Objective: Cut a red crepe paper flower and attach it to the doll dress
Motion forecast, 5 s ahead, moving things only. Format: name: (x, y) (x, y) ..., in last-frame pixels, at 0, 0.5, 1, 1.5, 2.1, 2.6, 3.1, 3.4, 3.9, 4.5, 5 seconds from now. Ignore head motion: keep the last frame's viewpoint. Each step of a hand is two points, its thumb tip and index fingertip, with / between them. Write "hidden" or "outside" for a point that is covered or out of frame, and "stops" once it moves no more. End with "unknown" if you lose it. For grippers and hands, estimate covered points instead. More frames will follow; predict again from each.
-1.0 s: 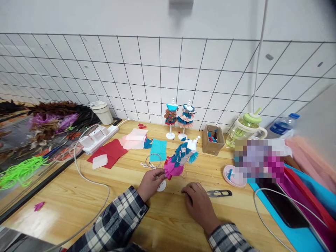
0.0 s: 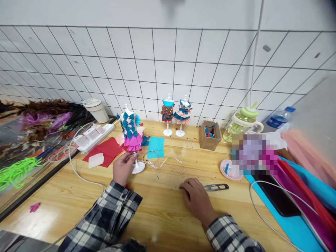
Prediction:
mini mannequin with pink and red skirt and blue bow: (132, 138) (130, 138) (139, 141) (141, 141) (149, 144) (191, 175) (203, 183) (195, 176) (161, 142) (139, 134) (161, 142)
red crepe paper flower: hidden hidden hidden hidden hidden hidden hidden hidden (157, 193) (173, 186) (184, 180)
left hand: (137, 154)/(136, 153) (137, 154)/(137, 152) (143, 157)/(142, 155) (144, 158)/(147, 158) (151, 162)/(151, 167) (174, 180)/(175, 183) (186, 185)/(184, 186) (182, 181)/(180, 183) (166, 157)/(171, 158) (152, 148)/(157, 145) (165, 157)/(169, 156)

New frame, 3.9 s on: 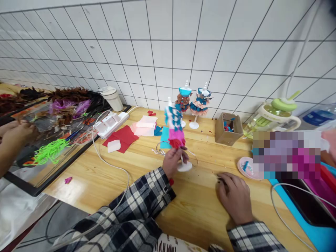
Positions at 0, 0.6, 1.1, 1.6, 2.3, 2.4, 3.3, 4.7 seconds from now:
mini mannequin with pink and red skirt and blue bow: (176, 133) (156, 123) (176, 132) (180, 137) (191, 146) (193, 148) (197, 151) (201, 156)
red crepe paper flower: (171, 182) (187, 177) (199, 172) (194, 175) (208, 167) (208, 169) (209, 159) (212, 158)
left hand: (182, 148)/(186, 150) (168, 138)/(173, 135) (180, 148)/(183, 147) (181, 154)/(183, 155) (191, 162)/(191, 165) (194, 166)/(193, 169) (196, 172)/(195, 173) (199, 175)/(196, 183)
right hand: (221, 184)/(217, 176) (172, 182)/(169, 179) (204, 169)/(201, 167) (204, 171)/(200, 167) (212, 167)/(212, 165) (211, 168)/(211, 164) (210, 161)/(215, 159) (212, 160)/(215, 163)

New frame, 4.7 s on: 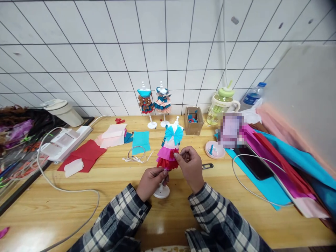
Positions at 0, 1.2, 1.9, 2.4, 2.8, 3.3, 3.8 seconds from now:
mini mannequin with pink and red skirt and blue bow: (169, 153) (168, 153) (170, 156) (170, 156) stops
left hand: (168, 172)/(168, 181) (168, 170)/(169, 176) (169, 173)/(168, 181) (169, 173)/(168, 181) (170, 174)/(169, 182) stops
right hand: (175, 154)/(180, 156) (181, 150)/(183, 152) (180, 150)/(182, 151) (184, 149)/(186, 151) (183, 150)/(186, 151) (184, 151)/(186, 153) (184, 155)/(181, 148)

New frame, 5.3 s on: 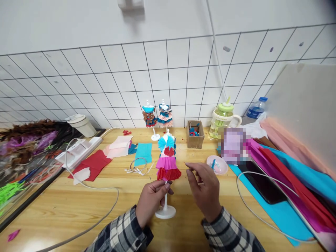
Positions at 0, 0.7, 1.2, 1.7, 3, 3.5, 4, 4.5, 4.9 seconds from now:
mini mannequin with pink and red skirt and blue bow: (167, 162) (172, 172) (170, 172) (171, 173) (164, 146) (177, 137) (177, 139) (176, 143) (164, 185)
red crepe paper flower: (169, 151) (173, 162) (172, 165) (175, 163) (165, 138) (180, 134) (179, 137) (176, 133) (167, 174)
left hand: (170, 183)/(172, 186) (174, 198)/(174, 204) (170, 196)/(172, 202) (171, 198)/(172, 209) (164, 162)/(167, 166) (178, 149)/(181, 151) (179, 151)/(180, 151) (178, 166)/(177, 172) (165, 217)/(156, 229)
right hand: (189, 171)/(185, 165) (180, 165)/(176, 159) (180, 169)/(175, 164) (184, 167)/(177, 166) (191, 188)/(186, 186) (188, 189)/(183, 188) (190, 186)/(185, 185) (194, 183)/(192, 178) (181, 180)/(179, 178)

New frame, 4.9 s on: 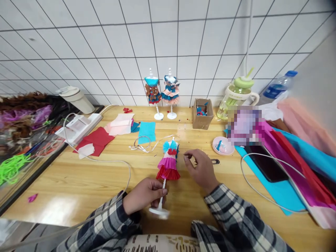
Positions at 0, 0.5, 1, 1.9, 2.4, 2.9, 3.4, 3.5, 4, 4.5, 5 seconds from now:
black thread snips: (215, 162) (215, 162) (215, 162) (215, 162) (215, 162) (183, 174) (175, 162) stops
left hand: (170, 190)/(162, 199) (166, 154)/(167, 153) (168, 152)/(170, 151) (168, 151)/(170, 150) (169, 155)/(171, 154) stops
right hand: (186, 158)/(184, 157) (174, 153)/(172, 151) (173, 153)/(172, 151) (178, 154)/(176, 150) (209, 174)/(199, 164) (182, 168)/(181, 167) (175, 157)/(173, 161) (175, 157)/(173, 160) (174, 158)/(174, 159) (174, 157)/(174, 160) (174, 156)/(175, 162)

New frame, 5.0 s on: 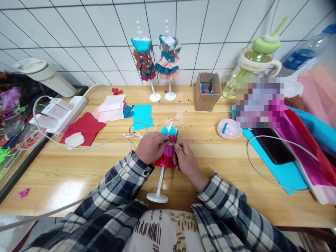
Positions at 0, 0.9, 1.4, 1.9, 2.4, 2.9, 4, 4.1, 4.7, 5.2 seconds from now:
black thread snips: (175, 153) (207, 147) stops
left hand: (169, 142)/(170, 141) (168, 141)/(169, 139) (168, 141)/(169, 140) (168, 141)/(167, 141) (168, 140)/(167, 139) (168, 140)/(167, 139) (156, 141)/(152, 143) (155, 147)/(147, 152) (156, 175)/(151, 180) (154, 176)/(151, 181)
right hand: (175, 144)/(176, 150) (176, 143)/(178, 145) (177, 141)/(176, 140) (174, 142)/(173, 140) (173, 144)/(173, 143) (172, 144)/(173, 143) (172, 144)/(169, 140) stops

